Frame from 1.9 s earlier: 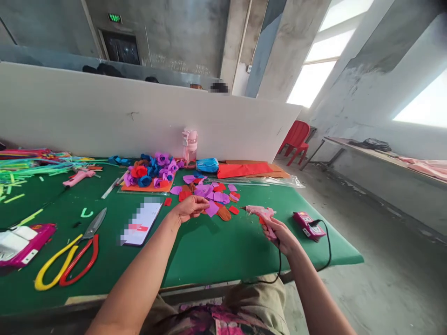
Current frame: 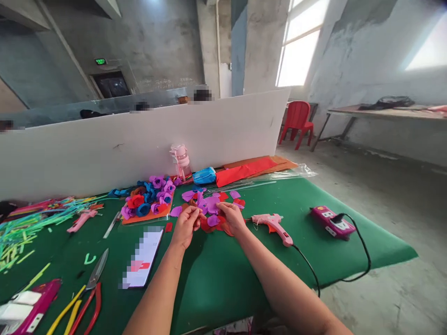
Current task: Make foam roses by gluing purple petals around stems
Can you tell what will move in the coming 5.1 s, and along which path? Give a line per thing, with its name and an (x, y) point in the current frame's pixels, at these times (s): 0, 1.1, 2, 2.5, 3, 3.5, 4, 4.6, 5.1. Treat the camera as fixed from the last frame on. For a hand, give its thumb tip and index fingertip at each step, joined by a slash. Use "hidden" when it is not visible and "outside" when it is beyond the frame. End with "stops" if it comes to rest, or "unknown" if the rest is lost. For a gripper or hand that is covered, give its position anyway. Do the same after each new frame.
thin stem with purple rosebud: (198, 210) (207, 211) stops
left hand: (201, 210)/(201, 212) (212, 215)/(212, 213) (210, 214)/(211, 213) (211, 215)/(212, 214) (212, 214)/(213, 213) (212, 214)/(213, 214) (211, 214)/(211, 214) stops
right hand: (217, 203)/(217, 209) (214, 203)/(213, 209) (214, 203)/(213, 208) (215, 203)/(213, 208) (213, 203)/(213, 211) (213, 203)/(213, 210) (209, 207)/(207, 210) (206, 211)/(205, 208) (207, 211)/(205, 212)

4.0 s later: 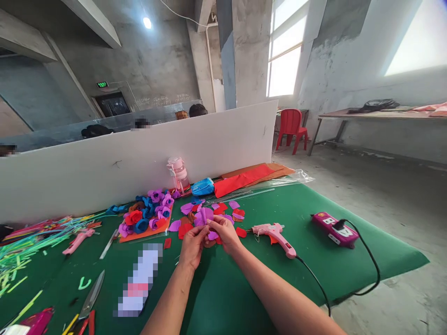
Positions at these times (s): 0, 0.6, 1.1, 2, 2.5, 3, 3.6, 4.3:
left hand: (210, 228)/(210, 227) (209, 229)/(208, 227) (208, 227)/(208, 227) (200, 224)/(200, 220) stops

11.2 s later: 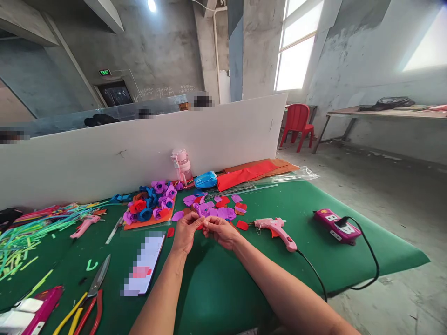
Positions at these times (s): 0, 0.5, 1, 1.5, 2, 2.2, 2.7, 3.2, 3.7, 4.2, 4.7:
thin stem with purple rosebud: (200, 217) (199, 218) (200, 217) (200, 219) (202, 214) (200, 216) (202, 216) (207, 221) (186, 210) (183, 212) (191, 216)
left hand: (204, 219)/(201, 222) (205, 222)/(201, 222) (203, 218)/(204, 215) (204, 223)/(202, 222) (203, 220)/(202, 212) (203, 218)/(202, 217) (204, 220)/(204, 221) (205, 220)/(209, 221) (190, 212)/(190, 214) (187, 213)/(187, 214) (195, 216)/(194, 215)
right hand: (205, 223)/(205, 226) (205, 224)/(205, 226) (206, 222)/(205, 224) (205, 227)/(204, 228) (205, 220)/(204, 221) (203, 222)/(202, 222) (203, 222)/(202, 222) (205, 220)/(202, 221) (204, 225)/(203, 212) (236, 209)/(237, 216) (271, 233)/(273, 238)

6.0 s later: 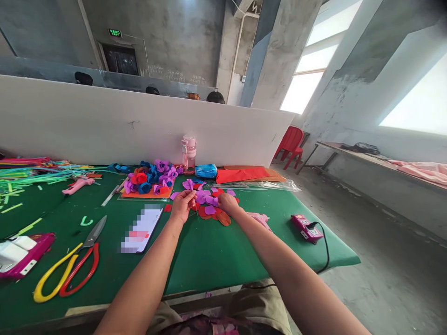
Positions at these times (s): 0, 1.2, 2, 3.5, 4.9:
thin stem with purple rosebud: (191, 192) (195, 191) (199, 191) (201, 192) (211, 209)
purple foam petal: hidden (217, 203) (217, 203) (218, 203) (214, 223)
left hand: (197, 192)/(195, 193) (199, 194)/(197, 196) (202, 195)/(200, 197) (204, 196)/(201, 198) (218, 217)/(215, 217)
right hand: (221, 202)/(219, 202) (223, 201)/(221, 202) (221, 203)/(220, 201) (222, 203)/(221, 205) (215, 222)/(218, 225)

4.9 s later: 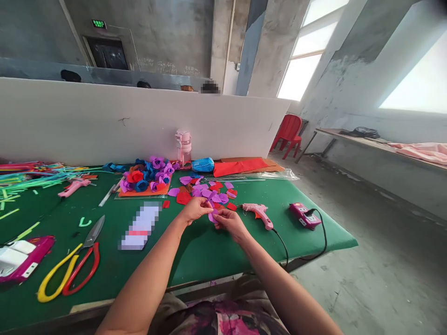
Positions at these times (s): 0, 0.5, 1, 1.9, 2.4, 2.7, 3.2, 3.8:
pink hot glue gun: (258, 211) (258, 211) (258, 211) (258, 211) (258, 211) (257, 212) (248, 216) (236, 223)
thin stem with purple rosebud: (207, 203) (211, 208) (210, 210) (209, 211) stops
left hand: (215, 211)/(212, 211) (217, 216)/(214, 215) (218, 218)/(213, 217) (218, 220)/(214, 219) (216, 220)/(212, 219) stops
right hand: (213, 215)/(216, 218) (261, 214)/(258, 217) (238, 225)/(233, 221) (241, 225)/(239, 229) (263, 218)/(268, 224) (259, 219)/(267, 226) (252, 221)/(246, 224) (235, 233)/(235, 236)

